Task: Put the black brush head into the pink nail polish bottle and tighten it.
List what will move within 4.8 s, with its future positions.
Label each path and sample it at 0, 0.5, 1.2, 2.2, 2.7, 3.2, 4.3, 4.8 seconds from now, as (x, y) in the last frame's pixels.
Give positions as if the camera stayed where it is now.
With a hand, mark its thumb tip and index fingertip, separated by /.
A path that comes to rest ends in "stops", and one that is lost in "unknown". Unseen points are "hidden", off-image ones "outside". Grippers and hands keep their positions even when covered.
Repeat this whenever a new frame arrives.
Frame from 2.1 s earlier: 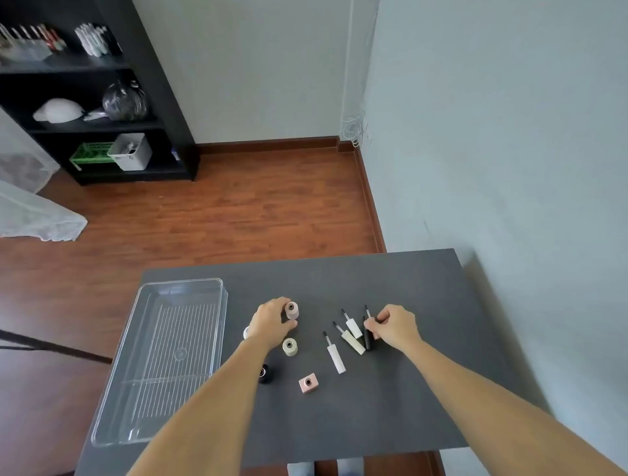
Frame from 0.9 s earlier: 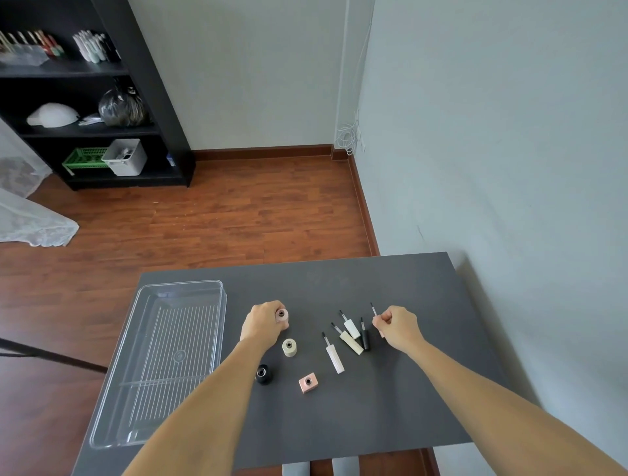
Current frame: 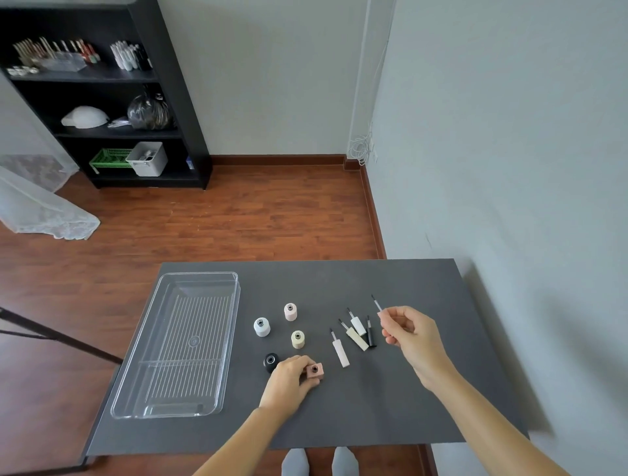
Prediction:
square pink nail polish bottle: (315, 371) (353, 311) (361, 305) (381, 163) (375, 194) (375, 203) (372, 194) (369, 195)
pink cap with black brush: (385, 315) (398, 274) (385, 255) (399, 106) (389, 148) (393, 154) (384, 149) (383, 151)
left hand: (316, 379)/(316, 372) (363, 313)/(360, 315) (372, 308)/(372, 303) (395, 163)/(396, 166) (387, 194)/(390, 193) (384, 203)/(386, 206) (382, 187)/(385, 191) (380, 180)/(383, 194)
right hand: (382, 316)/(380, 319) (401, 261)/(393, 279) (381, 247)/(380, 250) (354, 108)/(402, 101) (366, 166)/(382, 133) (360, 162)/(392, 150) (381, 140)/(372, 128) (376, 144)/(367, 134)

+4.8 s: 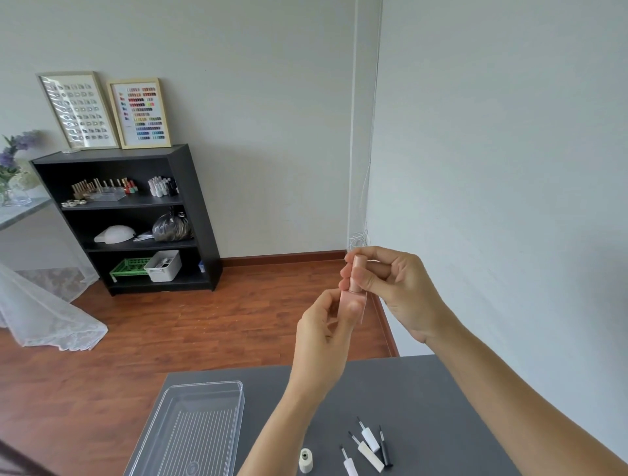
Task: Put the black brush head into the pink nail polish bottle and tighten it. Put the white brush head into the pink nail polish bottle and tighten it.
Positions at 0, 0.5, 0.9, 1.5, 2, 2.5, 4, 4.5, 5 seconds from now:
square pink nail polish bottle: (352, 307) (354, 315) (343, 334) (347, 396) (345, 397) (343, 411) stops
pink cap with black brush: (358, 274) (360, 282) (348, 308) (351, 382) (350, 387) (346, 396) stops
round pale pink nail polish bottle: (297, 424) (297, 424) (297, 424) hidden hidden (298, 418) (289, 416) (284, 418) (306, 323)
pinkish-white ribbed brush cap: (349, 466) (349, 466) (349, 466) (349, 466) (349, 466) (349, 466) (349, 466) (347, 449) (364, 283)
left hand: (359, 296)/(364, 305) (358, 303)/(364, 311) (347, 331)/(349, 336) (291, 420)/(302, 404) (286, 426)/(297, 418) (293, 418)/(299, 411) (289, 416)/(291, 409) (288, 425)/(289, 418) (322, 331)/(313, 321)
right hand: (351, 270)/(345, 261) (352, 278)/(346, 270) (342, 306)/(339, 305) (357, 387)/(348, 385) (352, 395)/(347, 377) (358, 432)/(355, 414) (349, 429)/(349, 414) (347, 453)/(353, 459) (361, 276)/(357, 288)

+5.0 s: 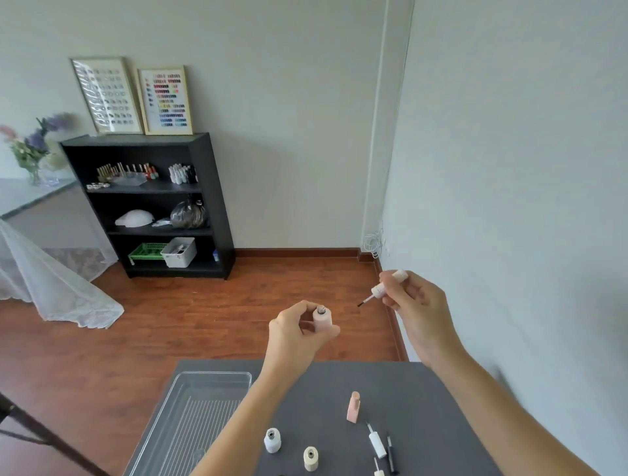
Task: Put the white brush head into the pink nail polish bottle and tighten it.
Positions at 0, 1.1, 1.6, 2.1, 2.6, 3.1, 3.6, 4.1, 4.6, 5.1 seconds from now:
round pale pink nail polish bottle: (323, 320) (361, 250) (366, 254) (363, 258) (364, 260) (369, 264) (370, 261) (356, 270) (319, 348) (324, 402)
pinkish-white ribbed brush cap: (389, 284) (374, 207) (377, 212) (373, 220) (374, 225) (380, 229) (385, 226) (365, 238) (324, 324) (325, 386)
left hand: (338, 329)/(330, 318) (384, 248)/(372, 244) (390, 253)/(377, 252) (386, 254)/(374, 255) (386, 258)/(377, 258) (389, 263)/(381, 263) (386, 258)/(385, 259) (371, 265)/(367, 268) (322, 358)/(310, 330) (278, 444)/(276, 414)
right hand: (384, 276)/(378, 287) (352, 210)/(368, 210) (359, 211)/(365, 199) (370, 219)/(356, 200) (374, 220)/(357, 205) (374, 224)/(361, 209) (382, 218)/(367, 208) (356, 231)/(354, 224) (319, 322)/(322, 320) (330, 389)/(324, 387)

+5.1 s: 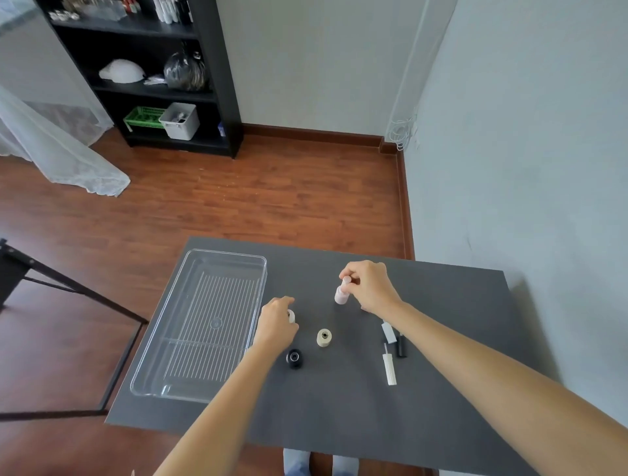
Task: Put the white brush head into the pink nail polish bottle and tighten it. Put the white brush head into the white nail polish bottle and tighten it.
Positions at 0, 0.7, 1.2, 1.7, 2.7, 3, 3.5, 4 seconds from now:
white nail polish bottle: (290, 316) (292, 305) (313, 297) (329, 281) (473, 166) (479, 165) (485, 159) (489, 154)
white brush cap: (389, 333) (389, 333) (391, 334) (416, 295) (544, 81) (525, 90) (507, 111) (505, 107)
left hand: (292, 326)/(290, 299) (297, 315)/(292, 298) (314, 306)/(312, 289) (332, 292)/(328, 279) (466, 181)/(440, 159) (468, 178)/(442, 155) (472, 172)/(447, 153) (477, 161)/(451, 147)
right hand: (351, 286)/(344, 282) (364, 274)/(362, 264) (383, 324)/(395, 323) (410, 287)/(421, 298) (481, 90)/(486, 89) (462, 105)/(469, 107) (480, 91)/(453, 83) (469, 111)/(452, 79)

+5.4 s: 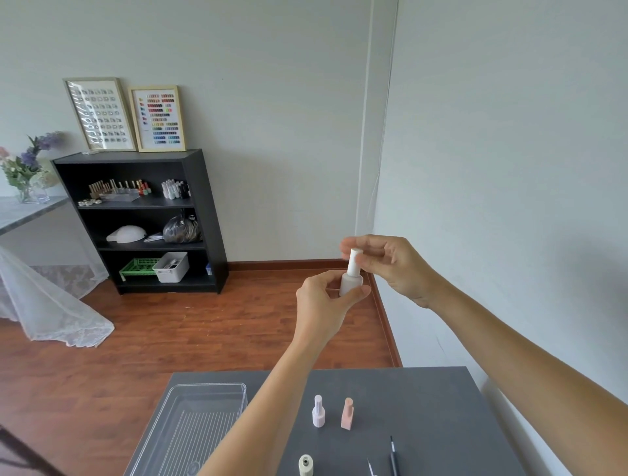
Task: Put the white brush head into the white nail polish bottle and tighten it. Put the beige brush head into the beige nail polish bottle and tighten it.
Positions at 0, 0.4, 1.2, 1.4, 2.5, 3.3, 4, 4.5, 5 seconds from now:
white nail polish bottle: (351, 285) (354, 284) (339, 299) (326, 323) (369, 406) (374, 411) stops
white brush cap: (354, 261) (358, 261) (344, 278) (330, 303) (372, 393) (376, 398) stops
beige nail polish bottle: (305, 465) (305, 465) (305, 465) (305, 465) (308, 458) (313, 447) (328, 325) (348, 284) (355, 282)
beige brush cap: (372, 470) (372, 470) (372, 470) (372, 470) (372, 470) outside (381, 294) (373, 224) (365, 244)
left hand: (369, 284)/(356, 275) (371, 285)/(359, 275) (354, 299)/(346, 296) (342, 325)/(333, 317) outside/(311, 459) (315, 463)/(313, 458) (347, 332)/(339, 331) (367, 288)/(354, 281) (374, 284)/(361, 279)
right hand: (353, 257)/(342, 244) (355, 254)/(348, 244) (338, 275)/(335, 267) (324, 300)/(324, 293) (380, 401)/(373, 397) outside (385, 293)/(387, 295) (372, 220)/(364, 207) (360, 241)/(356, 231)

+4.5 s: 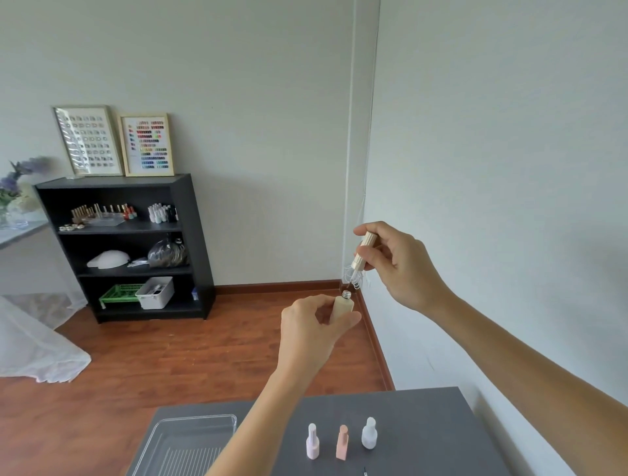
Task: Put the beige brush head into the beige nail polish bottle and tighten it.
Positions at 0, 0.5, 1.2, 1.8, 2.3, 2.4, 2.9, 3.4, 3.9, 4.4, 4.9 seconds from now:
beige nail polish bottle: (341, 308) (350, 307) (356, 306) (358, 308) (359, 309) (360, 308) (356, 307) (365, 308) (360, 305) (352, 321) (334, 418)
beige brush cap: (364, 250) (356, 269) (360, 275) (362, 278) (361, 278) (362, 277) (359, 277) (363, 278) (358, 277) (350, 295) (338, 397)
left hand: (359, 312)/(346, 305) (366, 307)/(353, 302) (371, 308)/(362, 303) (373, 306)/(363, 304) (373, 305)/(365, 304) (374, 304)/(366, 303) (370, 304)/(363, 301) (373, 309)/(372, 307) (368, 305)/(367, 310) (360, 320)/(357, 328) (323, 472)/(311, 424)
right hand: (362, 246)/(354, 234) (352, 266)/(347, 256) (344, 267)/(357, 262) (344, 272)/(364, 268) (353, 277)/(352, 263) (348, 278)/(362, 267) (363, 276)/(350, 259) (363, 271)/(356, 265) (353, 267)/(346, 265) (348, 286)/(343, 284) (337, 402)/(337, 400)

